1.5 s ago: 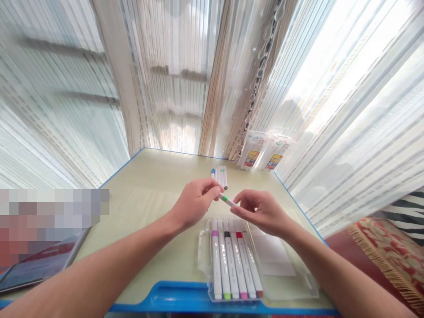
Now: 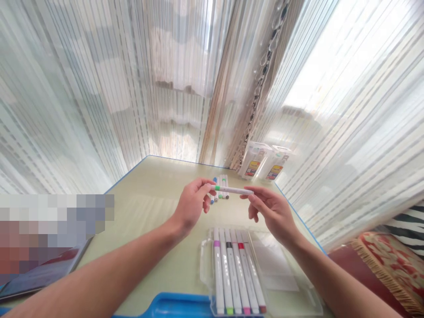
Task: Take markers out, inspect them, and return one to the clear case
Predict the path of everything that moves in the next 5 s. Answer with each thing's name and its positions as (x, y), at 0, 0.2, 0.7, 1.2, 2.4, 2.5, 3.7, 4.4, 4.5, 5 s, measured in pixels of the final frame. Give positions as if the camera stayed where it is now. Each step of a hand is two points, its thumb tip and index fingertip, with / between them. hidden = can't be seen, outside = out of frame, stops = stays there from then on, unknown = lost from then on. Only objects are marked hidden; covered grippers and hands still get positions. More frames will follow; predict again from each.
left hand: (212, 185)/(216, 187) (213, 184)/(218, 189) (219, 189)/(221, 189) (226, 196)/(229, 192) (227, 199)/(229, 193) (227, 198)/(229, 193) (226, 197)/(225, 195) (228, 198)/(225, 194) stops

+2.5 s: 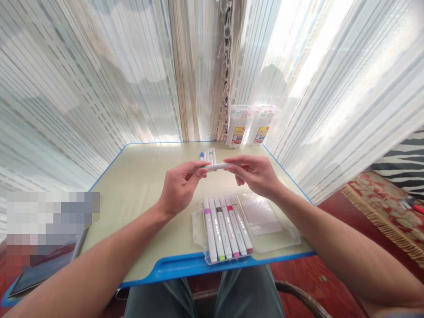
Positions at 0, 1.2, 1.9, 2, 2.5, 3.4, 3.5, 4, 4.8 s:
white marker with green band: (216, 166) (214, 169) (214, 167) (215, 167) (213, 165) (213, 163) (213, 163) (213, 165) (228, 185)
left hand: (206, 171)/(209, 165) (205, 170)/(207, 168) (208, 171)/(206, 167) (207, 172)/(206, 167) (205, 170)/(205, 165) (192, 161)/(198, 161) (191, 160)/(196, 161) (192, 160)/(196, 162) (212, 173)/(214, 170)
right hand: (227, 170)/(222, 163) (226, 168)/(224, 164) (226, 168)/(224, 165) (227, 169)/(224, 164) (227, 169)/(223, 164) (233, 158)/(224, 164) (234, 157)/(225, 163) (233, 160)/(226, 163) (222, 187)/(218, 184)

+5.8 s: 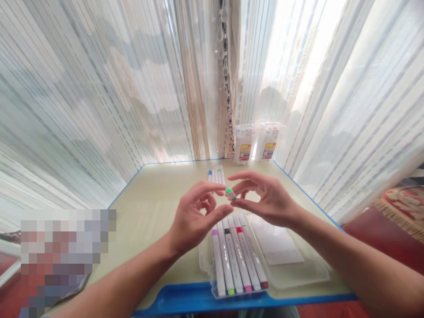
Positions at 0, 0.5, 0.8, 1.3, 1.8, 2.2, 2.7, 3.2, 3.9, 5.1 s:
white marker with green band: (231, 195) (224, 199) (221, 195) (211, 187) (209, 187) (207, 188) (207, 190) (217, 200) (250, 204) (270, 242)
left hand: (232, 209)/(229, 192) (225, 199)/(222, 192) (205, 175)/(207, 181) (200, 176)/(200, 179) (203, 179)/(204, 181) (204, 179)/(206, 182) (204, 180)/(206, 183) (209, 181)/(209, 185) (241, 179)/(233, 183) (249, 208)/(253, 210)
right hand: (233, 205)/(228, 181) (229, 211)/(222, 194) (241, 185)/(228, 187) (239, 187)/(228, 189) (239, 188)/(228, 189) (237, 189)/(227, 191) (237, 190)/(228, 192) (236, 193)/(228, 194) (239, 207)/(243, 204) (264, 240)/(255, 219)

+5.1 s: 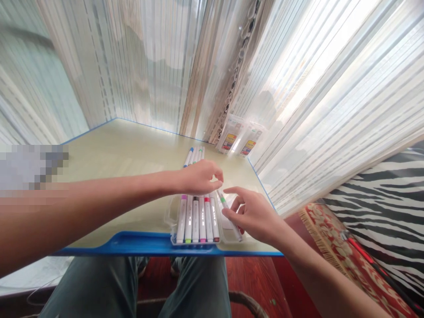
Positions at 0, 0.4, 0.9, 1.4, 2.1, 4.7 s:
white marker with green band: (229, 214) (224, 215) (225, 216) (223, 213) (223, 214) (211, 216)
left hand: (220, 184)/(223, 188) (219, 188)/(218, 194) stops
right hand: (225, 211)/(221, 196) (222, 212)/(217, 205) (236, 242)/(226, 219) (234, 249)/(224, 225) (234, 243)/(224, 227) (230, 176)/(229, 183)

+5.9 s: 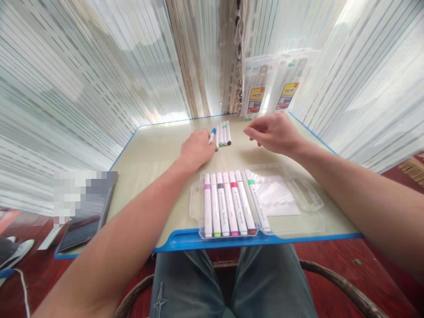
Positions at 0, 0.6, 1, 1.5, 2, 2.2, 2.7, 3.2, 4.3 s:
white marker with blue cap: (211, 139) (203, 126) (237, 130) (235, 130) (235, 135) (228, 125) (218, 122) (222, 113) (215, 120)
left hand: (212, 145)/(211, 142) (200, 133)/(202, 133) (229, 136)/(231, 140) (231, 139)/(238, 138) (240, 141)/(245, 143) (240, 130)/(240, 134) (222, 118)/(225, 122) (197, 117)/(208, 118) (186, 125)/(198, 122)
right hand: (246, 132)/(247, 139) (247, 129)/(248, 136) (256, 108)/(248, 111) (246, 115)/(245, 121) (244, 119)/(242, 113) (236, 129)/(233, 120) (236, 128)/(234, 127) (251, 106)/(243, 110) (246, 109)/(242, 115)

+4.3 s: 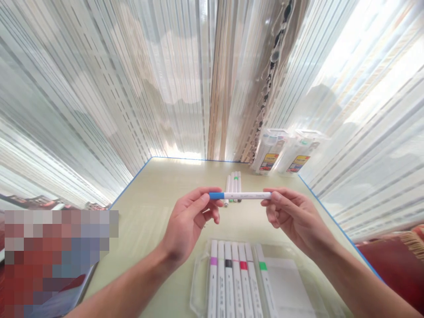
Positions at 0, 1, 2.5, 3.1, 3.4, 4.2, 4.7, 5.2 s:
left hand: (210, 194)/(222, 192) (213, 194)/(219, 192) (218, 199)/(219, 193) (218, 197)/(218, 192) (218, 196)/(219, 191) (221, 198)/(220, 194) (221, 197)/(221, 194) (213, 196)/(222, 192)
right hand: (272, 193)/(265, 191) (274, 194)/(267, 193) (267, 201)/(263, 192) stops

